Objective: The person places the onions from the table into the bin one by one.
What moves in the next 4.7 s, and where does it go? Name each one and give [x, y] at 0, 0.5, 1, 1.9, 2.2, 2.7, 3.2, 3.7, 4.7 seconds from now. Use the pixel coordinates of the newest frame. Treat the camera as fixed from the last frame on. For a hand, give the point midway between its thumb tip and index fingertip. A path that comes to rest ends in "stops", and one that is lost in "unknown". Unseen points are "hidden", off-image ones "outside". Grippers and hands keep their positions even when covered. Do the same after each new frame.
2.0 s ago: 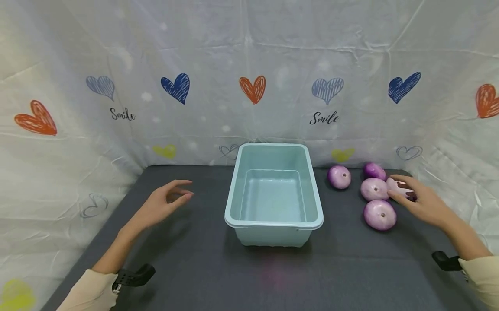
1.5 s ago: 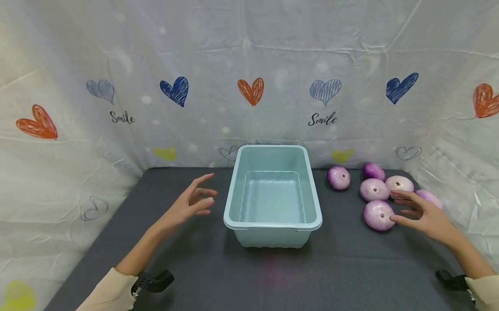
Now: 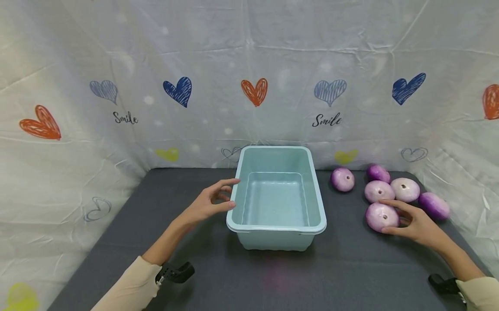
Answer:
purple and white onion: [382, 217] [378, 208] [366, 197] [352, 175] [341, 169] [316, 168] [259, 220] stops
right hand: [362, 214] [360, 205] [349, 195] [336, 171] [326, 164] [301, 164] [303, 165] [324, 169] [394, 184]

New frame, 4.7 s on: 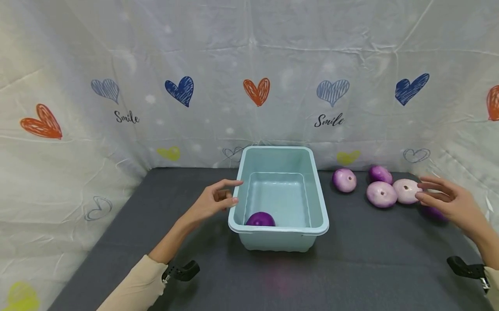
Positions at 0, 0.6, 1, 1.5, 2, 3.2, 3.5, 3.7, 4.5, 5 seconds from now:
purple and white onion: [436, 212] [436, 212] [436, 212] [436, 205] [435, 205] [432, 195] [417, 188] [400, 183] [351, 170] [335, 160]
right hand: [397, 185] [414, 194] [413, 196] [411, 196] [407, 198] [407, 187] [393, 179] [379, 176] [333, 163] [316, 153]

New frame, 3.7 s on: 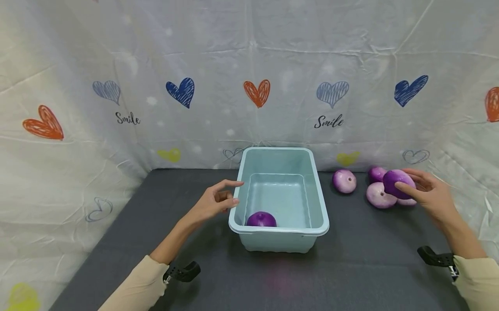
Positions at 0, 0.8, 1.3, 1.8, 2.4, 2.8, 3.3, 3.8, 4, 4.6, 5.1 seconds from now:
purple and white onion: [399, 184] [351, 170] [335, 160] [312, 158] [294, 220] stops
right hand: [379, 177] [333, 164] [316, 154] [294, 154] [294, 156] [324, 156] [353, 161] [378, 173] [386, 175] [391, 185] [387, 187]

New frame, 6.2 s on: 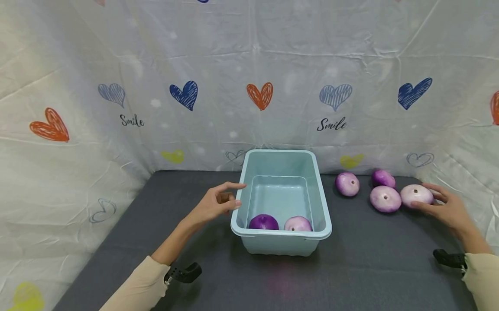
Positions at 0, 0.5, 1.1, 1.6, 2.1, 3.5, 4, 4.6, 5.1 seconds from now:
purple and white onion: [416, 196] [419, 192] [401, 182] [376, 178] [356, 177] [311, 173] [270, 189] stops
right hand: [394, 193] [400, 187] [384, 180] [362, 176] [342, 174] [298, 168] [307, 168] [345, 174] [361, 180]

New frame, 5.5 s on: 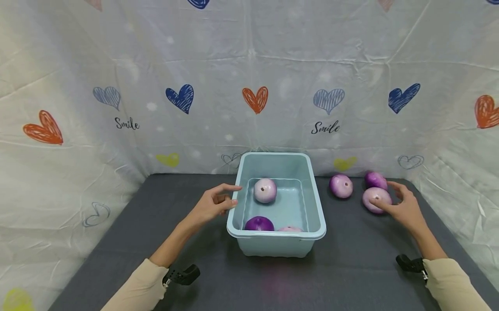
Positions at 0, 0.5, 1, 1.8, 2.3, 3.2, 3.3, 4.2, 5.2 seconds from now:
purple and white onion: [377, 200] [377, 200] [376, 199] [377, 192] [371, 187] [357, 179] [355, 178] [339, 169] [310, 169]
right hand: [362, 189] [358, 192] [356, 194] [359, 189] [356, 185] [343, 175] [341, 175] [324, 165] [298, 165]

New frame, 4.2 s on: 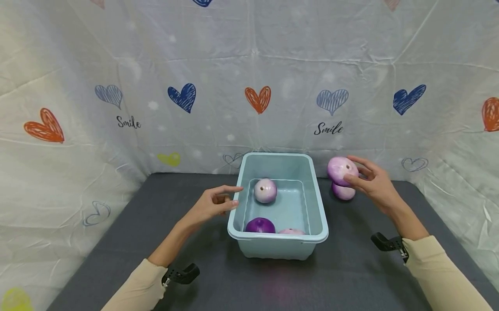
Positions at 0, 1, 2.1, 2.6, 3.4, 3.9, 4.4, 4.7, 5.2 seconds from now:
purple and white onion: [342, 171] [313, 171] [279, 210] stops
right hand: [326, 166] [300, 166] [331, 179] [341, 185] [332, 184] [327, 183] [329, 183] [323, 183] [322, 182]

